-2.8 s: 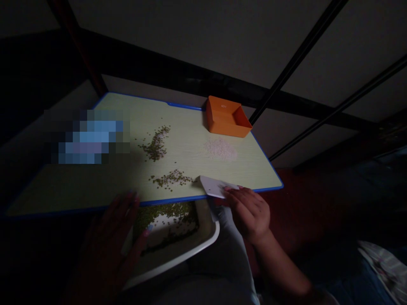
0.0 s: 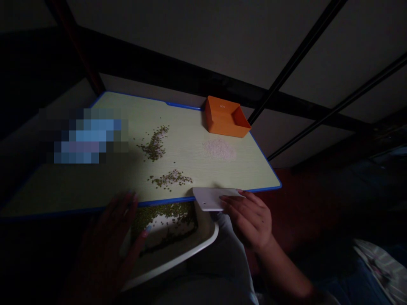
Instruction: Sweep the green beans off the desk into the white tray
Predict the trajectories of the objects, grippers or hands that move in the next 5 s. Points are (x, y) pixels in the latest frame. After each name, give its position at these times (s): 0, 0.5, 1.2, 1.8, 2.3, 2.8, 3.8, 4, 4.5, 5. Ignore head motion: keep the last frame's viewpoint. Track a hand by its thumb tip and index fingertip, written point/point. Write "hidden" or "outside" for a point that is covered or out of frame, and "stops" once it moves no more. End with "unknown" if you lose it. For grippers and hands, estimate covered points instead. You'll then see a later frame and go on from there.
white plastic scraper card: (214, 198) (210, 189) (206, 167) (199, 176) (210, 185) (223, 175) (220, 179) (220, 177) (218, 181) (216, 180)
right hand: (231, 213)/(221, 208) (225, 203)/(215, 198) (217, 177)/(209, 173) (216, 186)/(206, 185) (228, 196)/(217, 192) (234, 164)/(228, 162) (229, 166)/(224, 165) stops

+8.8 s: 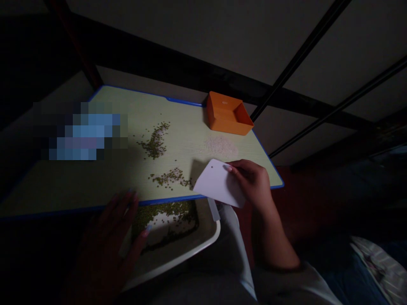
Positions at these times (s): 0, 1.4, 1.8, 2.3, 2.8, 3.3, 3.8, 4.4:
white plastic scraper card: (218, 182) (213, 173) (225, 178) (219, 185) (218, 181) stops
right hand: (229, 167)/(224, 168) (221, 158)/(217, 159) (232, 163)/(228, 164) (227, 169)/(223, 169) stops

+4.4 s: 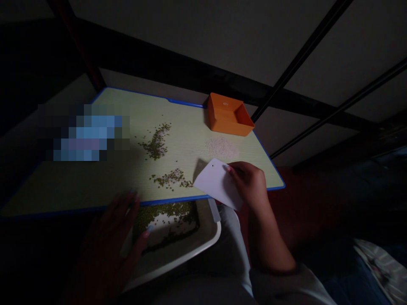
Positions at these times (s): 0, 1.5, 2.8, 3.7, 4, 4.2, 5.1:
white plastic scraper card: (218, 182) (212, 174) (217, 175) (218, 181) (218, 184) stops
right hand: (227, 168)/(224, 169) (220, 159)/(217, 160) (225, 160)/(222, 162) (225, 166)/(222, 167) (225, 168)/(222, 170) stops

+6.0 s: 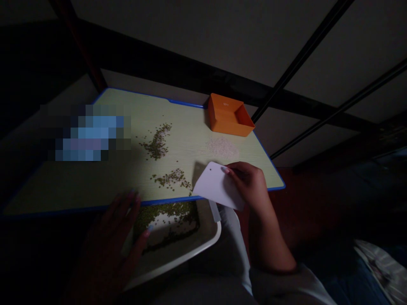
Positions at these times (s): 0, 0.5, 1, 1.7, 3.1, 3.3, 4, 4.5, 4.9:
white plastic scraper card: (218, 185) (217, 183) (217, 183) (217, 184) (214, 186) (209, 183) (206, 179) (204, 179) (198, 178)
right hand: (226, 170)/(223, 171) (225, 168)/(223, 170) (225, 168)/(222, 169) (225, 169)/(222, 170) (223, 170)/(220, 171) (220, 168)/(216, 170) (217, 165)/(213, 166) (213, 165)/(209, 166) (206, 163)/(203, 165)

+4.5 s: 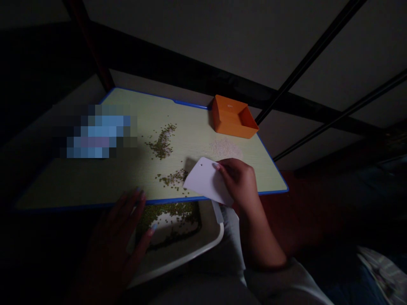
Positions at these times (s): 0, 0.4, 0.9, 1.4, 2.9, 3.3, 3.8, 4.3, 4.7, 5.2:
white plastic scraper card: (208, 180) (203, 178) (206, 179) (203, 182) (228, 182) (214, 207) (217, 197) (217, 190) (213, 190) (217, 188)
right hand: (218, 166)/(214, 167) (211, 164)/(207, 166) (213, 165)/(211, 167) (212, 166)/(209, 169) (247, 184)/(243, 186) (235, 226)/(221, 220) (232, 220)/(219, 208) (230, 209)/(217, 201) (227, 210)/(214, 200) (232, 206)/(220, 196)

